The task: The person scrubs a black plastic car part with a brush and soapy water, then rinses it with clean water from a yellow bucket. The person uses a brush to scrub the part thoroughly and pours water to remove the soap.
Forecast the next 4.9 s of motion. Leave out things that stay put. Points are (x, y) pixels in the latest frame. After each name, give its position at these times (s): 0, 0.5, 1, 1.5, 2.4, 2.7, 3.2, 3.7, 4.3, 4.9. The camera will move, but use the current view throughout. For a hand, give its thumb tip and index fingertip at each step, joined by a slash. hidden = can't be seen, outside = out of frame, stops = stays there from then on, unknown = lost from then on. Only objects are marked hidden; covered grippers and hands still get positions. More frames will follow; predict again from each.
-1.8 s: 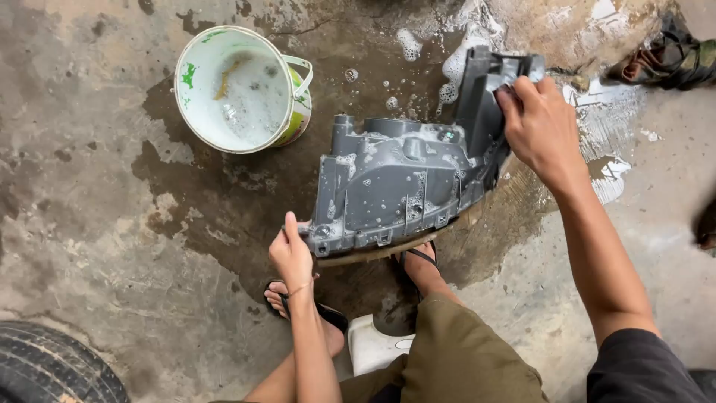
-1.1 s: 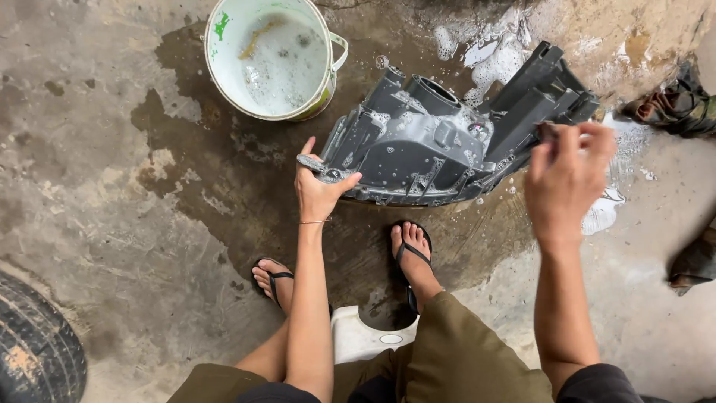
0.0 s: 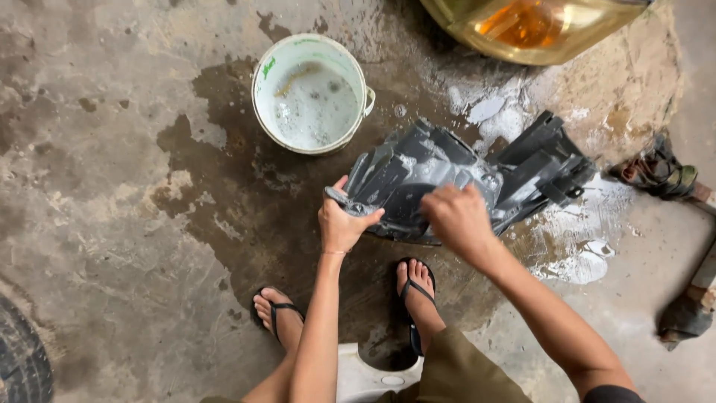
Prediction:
black plastic headlight housing: (459, 179) (457, 183) (456, 185) (462, 189) (477, 188) (483, 185) (484, 183) (483, 191) (473, 189) (474, 187)
small dark red scouring pad: hidden (413, 224) (408, 216) (388, 223) (414, 186) (403, 200) (414, 193) (439, 205) (464, 218) (459, 211)
left hand: (380, 213)/(343, 179) (380, 214)/(343, 178) (380, 218)/(342, 180) (370, 199)/(350, 185) (382, 201)/(352, 179) (393, 198)/(363, 175) (391, 199)/(363, 177) (388, 205)/(363, 183) (381, 206)/(359, 187) (382, 210)/(360, 190)
right hand: (431, 202)/(432, 212) (413, 227)/(414, 231) (415, 220)/(416, 226) (390, 217)/(396, 227) (418, 186)/(418, 190) (416, 196)/(415, 210) (426, 181)/(424, 194) (423, 187)/(423, 199) (476, 204)/(472, 214) (465, 208)/(467, 213)

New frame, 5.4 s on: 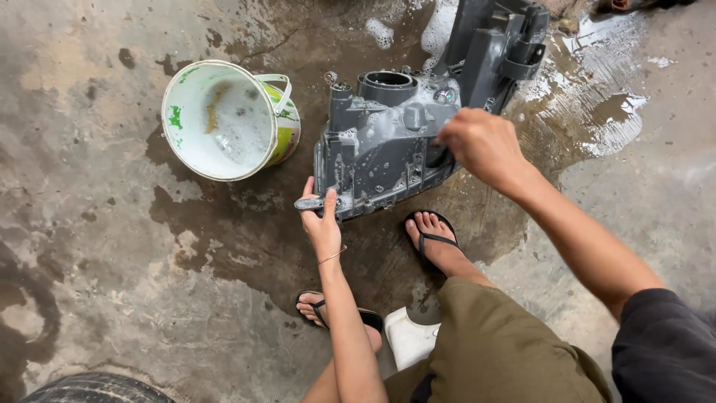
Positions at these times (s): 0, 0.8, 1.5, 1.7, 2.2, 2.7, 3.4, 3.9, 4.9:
black plastic headlight housing: (416, 125) (413, 120) (413, 113) (413, 112) (410, 114) (407, 113) (407, 120) stops
small dark red scouring pad: (437, 148) (429, 142) (414, 141) (414, 152) (412, 135) (421, 141) (407, 148) (413, 135) (429, 106)
left hand: (335, 189)/(313, 179) (326, 182)/(310, 171) (402, 162)/(356, 113) (403, 163)/(359, 112) (398, 162)/(355, 110) (400, 162)/(353, 110) (397, 161)/(352, 110) (398, 162)/(353, 112) (400, 156)/(353, 110)
right hand: (447, 140)/(446, 144) (430, 143)/(436, 143) (419, 132)/(424, 137) (421, 151)/(424, 159) (420, 129)/(423, 137) (430, 127)/(432, 130) (423, 143)/(428, 153) (413, 149)/(419, 152) (428, 101)/(435, 95)

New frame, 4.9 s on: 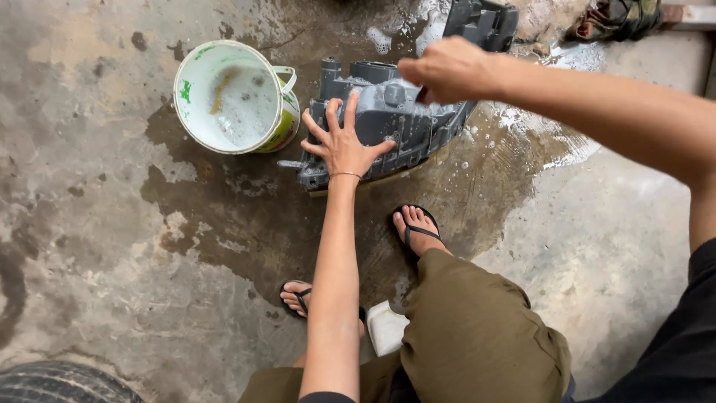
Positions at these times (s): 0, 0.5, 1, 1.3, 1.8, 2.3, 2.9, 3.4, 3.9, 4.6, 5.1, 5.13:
small dark red scouring pad: (422, 94) hidden hidden hidden hidden (403, 152) (407, 136) (410, 121) (376, 144) (435, 48) (372, 107) (365, 123)
left hand: (393, 142)/(354, 94) (387, 152)/(361, 97) (383, 158)/(360, 103) (382, 160)/(361, 105) (385, 162)/(364, 109) (384, 150)/(361, 94) (385, 147)/(359, 92) (386, 146)/(356, 92) (368, 127)/(351, 92) (362, 129)/(355, 92) (333, 135)/(339, 81) (332, 133)/(326, 81)
right hand: (421, 89)/(428, 84) (404, 146)/(409, 148) (435, 118)/(439, 121) (404, 148)/(406, 149) (417, 152)/(417, 155) (408, 153)/(410, 155) (425, 120)/(428, 129) (413, 108)/(417, 113) (380, 142)/(388, 148) (429, 61)/(430, 49) (373, 102)/(378, 104) (365, 118)/(371, 121)

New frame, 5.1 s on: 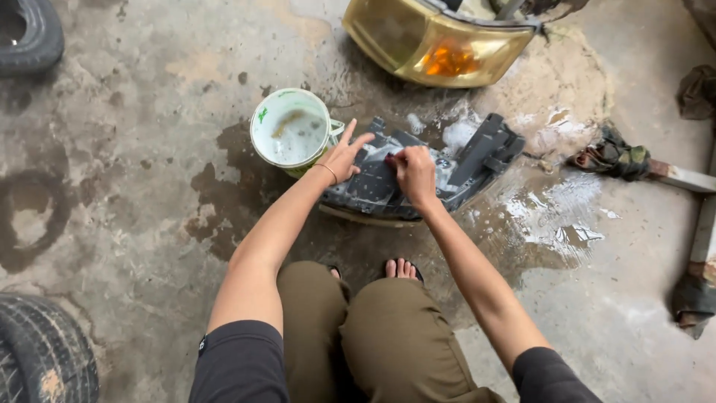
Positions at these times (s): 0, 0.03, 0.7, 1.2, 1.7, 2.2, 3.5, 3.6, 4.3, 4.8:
black plastic headlight housing: (427, 174) (426, 174) (419, 172) (391, 176) (391, 177) (412, 167) (416, 163) (416, 161) (409, 161) (401, 155)
small dark red scouring pad: (394, 161) (385, 172) (366, 183) (294, 142) (288, 138) (409, 165) (385, 186) (399, 177) (372, 163) (295, 151)
left hand: (358, 175)/(375, 137) (358, 174)/(366, 135) (360, 164)/(354, 147) (348, 184)/(322, 175) (349, 184)/(330, 183) (357, 182)/(344, 174) (354, 186)/(343, 184) stops
right hand: (395, 158)/(398, 160) (386, 168)/(390, 171) (359, 177)/(360, 181) (295, 148)/(288, 136) (277, 137)/(280, 138) (407, 163)/(402, 159) (387, 179)/(380, 177) (401, 166)/(395, 163) (368, 157)/(370, 162) (269, 129)/(275, 122)

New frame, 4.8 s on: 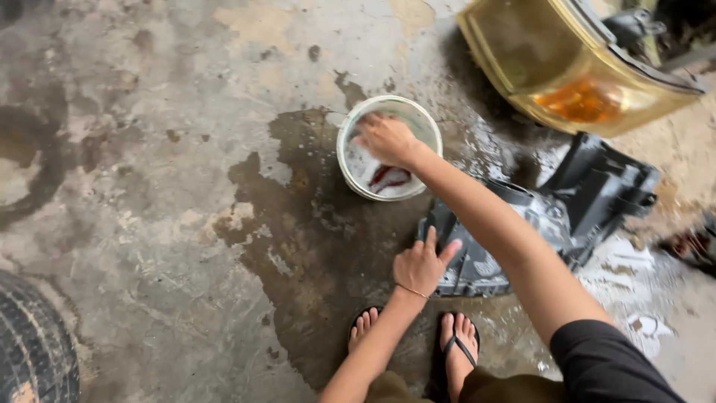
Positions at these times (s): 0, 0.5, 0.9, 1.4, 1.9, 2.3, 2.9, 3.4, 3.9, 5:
scrub brush with yellow bristles: (368, 135) (366, 140) (386, 137) (538, 220) (525, 228) (508, 238) (514, 238) (522, 218) (488, 207) (539, 213)
right hand: (353, 139)/(359, 129) (369, 155)/(376, 153) (396, 137)/(368, 136) (529, 231)/(510, 212) (519, 244)/(503, 216) (499, 256)/(500, 247) (509, 251)/(512, 244) (520, 220)/(530, 216) (495, 208)/(494, 208) (546, 206)/(536, 205)

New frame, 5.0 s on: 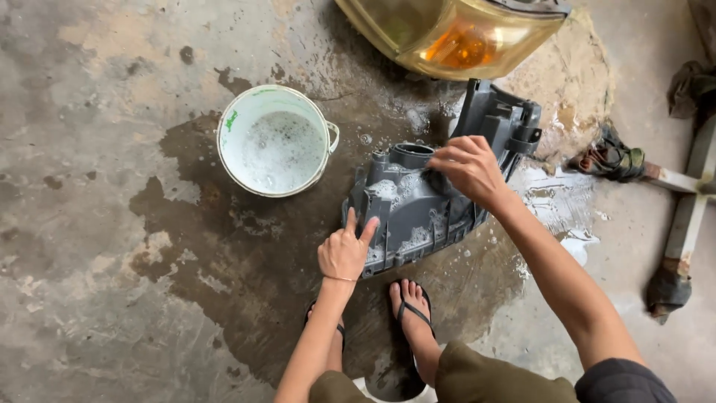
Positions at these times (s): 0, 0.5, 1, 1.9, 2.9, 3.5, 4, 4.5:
scrub brush with yellow bristles: (437, 170) (445, 163) (452, 170) (502, 176) (464, 189) (406, 207) (392, 162) (399, 153)
right hand: (439, 162)/(430, 163) (449, 161)/(445, 167) (455, 161)/(450, 162) (502, 182)/(500, 181) (461, 197)/(455, 187) (416, 213)/(398, 208) (408, 162)/(394, 160) (410, 147)/(397, 149)

